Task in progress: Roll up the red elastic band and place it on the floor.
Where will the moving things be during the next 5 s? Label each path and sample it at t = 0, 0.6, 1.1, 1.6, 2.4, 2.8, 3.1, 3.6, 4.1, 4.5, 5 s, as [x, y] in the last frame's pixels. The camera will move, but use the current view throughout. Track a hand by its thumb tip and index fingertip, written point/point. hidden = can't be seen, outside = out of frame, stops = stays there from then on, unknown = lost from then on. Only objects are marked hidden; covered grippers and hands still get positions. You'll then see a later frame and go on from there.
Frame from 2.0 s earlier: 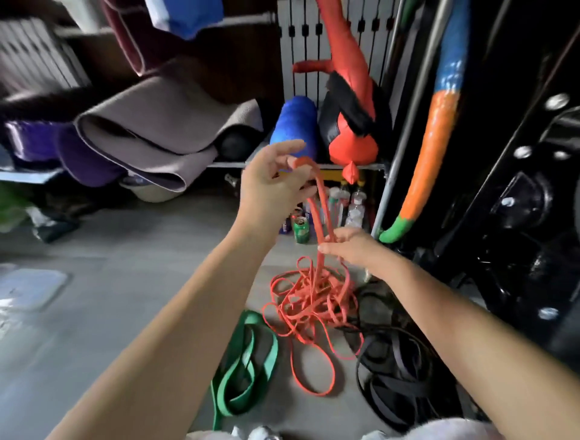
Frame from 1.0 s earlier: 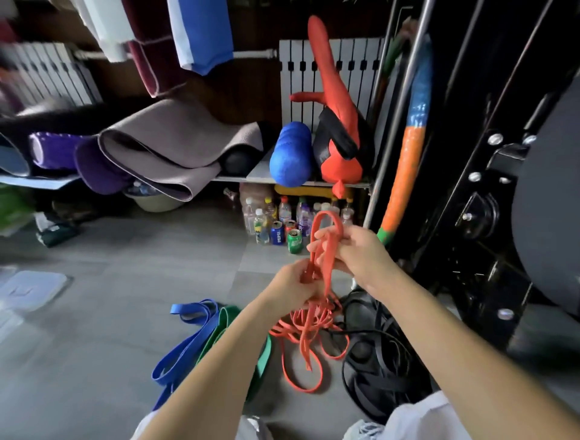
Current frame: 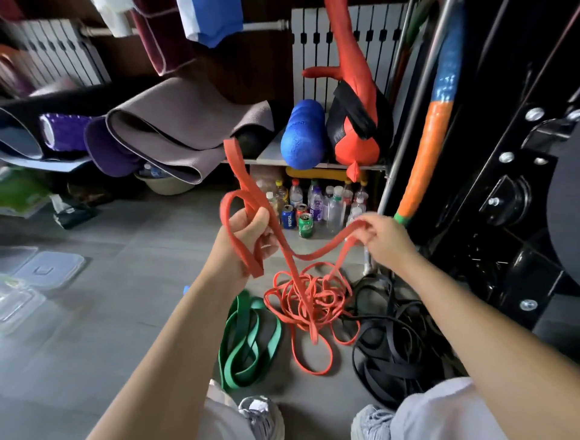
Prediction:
red elastic band: [263, 218] [302, 270] [309, 298] [344, 297] [334, 426] outside outside outside outside outside outside
left hand: [268, 209]/[276, 217] [275, 242]/[282, 243] [304, 265]/[316, 254] [353, 270]/[358, 244] [338, 435]/[337, 401] outside outside outside outside outside outside
right hand: [355, 231]/[347, 231] [365, 210]/[359, 210] [365, 298]/[366, 282] [340, 304]/[339, 284] [333, 416]/[320, 393] outside outside outside outside outside outside

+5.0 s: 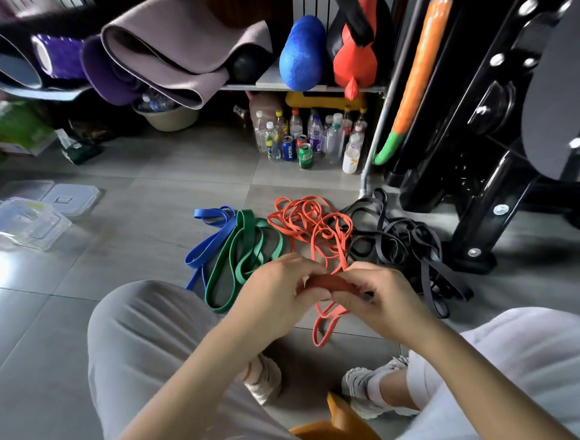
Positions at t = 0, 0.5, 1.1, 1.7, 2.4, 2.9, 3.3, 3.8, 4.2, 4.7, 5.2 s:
red elastic band: [330, 285] [325, 266] [331, 254] [332, 269] [335, 271] [326, 275] [324, 285] [310, 257] [324, 278] [323, 284] [311, 256]
left hand: [326, 288]/[330, 268] [317, 270]/[320, 264] [318, 255]/[323, 243] [318, 264]/[327, 252] [320, 266]/[337, 246] [319, 269]/[320, 248] [323, 283]/[332, 253] [299, 260]/[299, 239] [321, 277]/[328, 247] [319, 283]/[333, 256] [302, 248]/[322, 221]
right hand: [326, 290]/[331, 292] [327, 273]/[324, 272] [330, 267]/[330, 264] [331, 286]/[331, 276] [335, 282]/[333, 272] [333, 281]/[326, 268] [325, 288]/[327, 285] [324, 273]/[322, 260] [330, 287]/[329, 276] [326, 288]/[323, 281] [337, 258]/[335, 248]

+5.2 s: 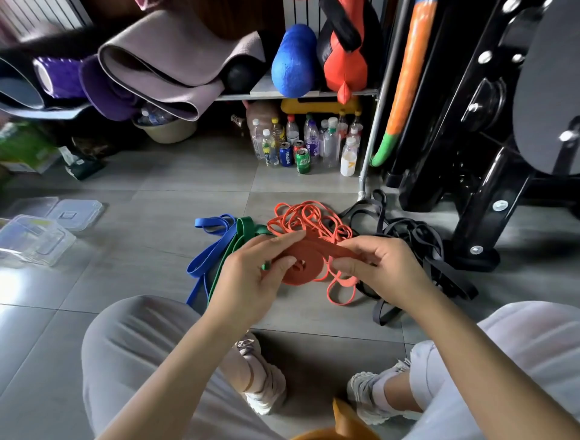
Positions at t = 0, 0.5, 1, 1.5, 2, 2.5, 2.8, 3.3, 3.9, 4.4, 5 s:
red elastic band: [302, 261] [308, 269] [286, 220] [265, 188] [258, 184] [305, 237] [310, 288] [329, 314] [324, 295] [315, 267] [309, 247]
tangle of red elastic bands: [310, 222] [310, 222] [310, 222] [310, 222] [310, 222] [310, 222] [310, 222] [306, 199] [300, 178] [310, 199] [310, 199]
left hand: [292, 255]/[309, 227] [302, 274]/[325, 235] [273, 223]/[283, 188] [263, 189]/[263, 145] [256, 185]/[251, 141] [296, 237]/[313, 210] [304, 277]/[320, 261] [330, 321]/[342, 320] [320, 304]/[335, 292] [306, 269]/[323, 248] [297, 248]/[309, 219]
right hand: [329, 263]/[326, 252] [310, 266]/[302, 256] [344, 258]/[345, 258] [367, 76]/[368, 77] [345, 184]/[356, 188] [352, 313]/[355, 304] [358, 303]/[353, 306] [343, 302]/[339, 297] [327, 203]/[330, 204] [304, 223]/[300, 238] [316, 255]/[309, 241]

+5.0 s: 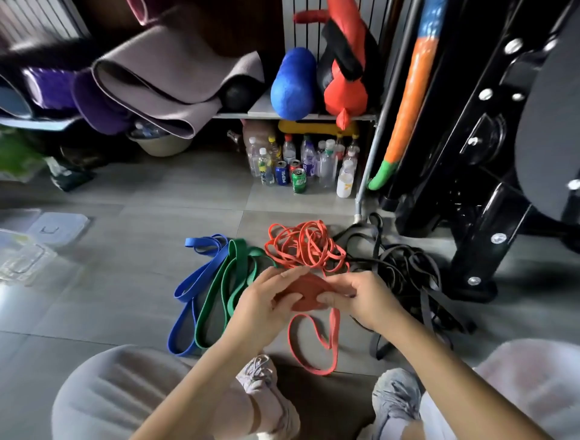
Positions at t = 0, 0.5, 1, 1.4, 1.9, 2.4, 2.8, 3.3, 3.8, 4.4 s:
red elastic band: [308, 292] [298, 270] [304, 287] [302, 284] [315, 280] [322, 275] [319, 273] [306, 273] [314, 266] [311, 277]
left hand: [296, 293]/[309, 264] [291, 276]/[285, 243] [288, 281]/[293, 270] [294, 280]/[305, 271] [301, 278]/[307, 264] [302, 262]/[313, 249] [320, 261]/[328, 256] [295, 266]/[303, 253] [309, 265]/[308, 236] [307, 268]/[309, 261]
right hand: [316, 299]/[309, 285] [314, 287]/[312, 279] [318, 293]/[313, 282] [322, 296]/[319, 283] [333, 294]/[330, 283] [333, 285]/[331, 273] [328, 276]/[325, 266] [332, 279]/[331, 264] [332, 283]/[332, 277] [329, 275]/[321, 261]

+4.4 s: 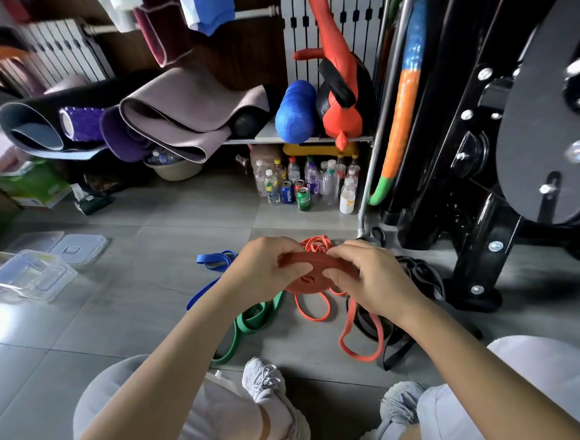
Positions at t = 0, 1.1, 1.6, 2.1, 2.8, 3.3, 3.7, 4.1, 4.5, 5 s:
red elastic band: [311, 273] [314, 294] [316, 294] [307, 281] [320, 286] [305, 267] [304, 261] [296, 253] [256, 245] [257, 249]
left hand: [306, 264]/[309, 259] [312, 283]/[322, 269] [311, 294]/[320, 262] [299, 273]/[311, 242] [310, 283]/[330, 246] [295, 264]/[293, 228] [294, 255]/[283, 224] [287, 249]/[272, 219] [249, 240]/[232, 214] [249, 244]/[234, 216]
right hand: [326, 270]/[319, 258] [322, 295]/[316, 287] [323, 293]/[321, 282] [331, 289]/[328, 276] [323, 279]/[320, 261] [330, 278]/[326, 267] [339, 256]/[324, 249] [336, 273]/[330, 262] [349, 297]/[349, 298] [353, 292]/[349, 292]

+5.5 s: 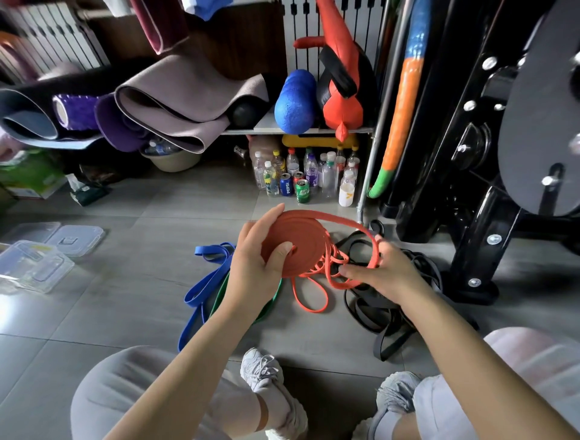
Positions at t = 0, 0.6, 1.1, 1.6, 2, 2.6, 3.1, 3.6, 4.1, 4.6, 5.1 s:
red elastic band: [295, 245] [310, 254] [323, 264] [314, 254] [313, 252] [313, 260] [311, 250] [312, 257] [312, 277] [314, 268] [308, 271]
left hand: [285, 245]/[282, 205] [301, 253]/[306, 216] [312, 263]/[322, 225] [304, 252]/[309, 216] [303, 248]/[304, 211] [285, 236]/[296, 237] [295, 252]/[292, 229] [293, 264]/[292, 250] [318, 264]/[318, 257] [304, 250]/[310, 251] [302, 266]/[300, 255]
right hand: [336, 269]/[356, 247] [332, 250]/[332, 234] [329, 246]/[331, 236] [338, 259]/[334, 248] [337, 256]/[337, 249] [334, 261]/[335, 254] [342, 261]/[339, 253] [338, 266]/[338, 257] [334, 271]/[328, 256] [335, 263]/[333, 243] [346, 261]/[344, 245]

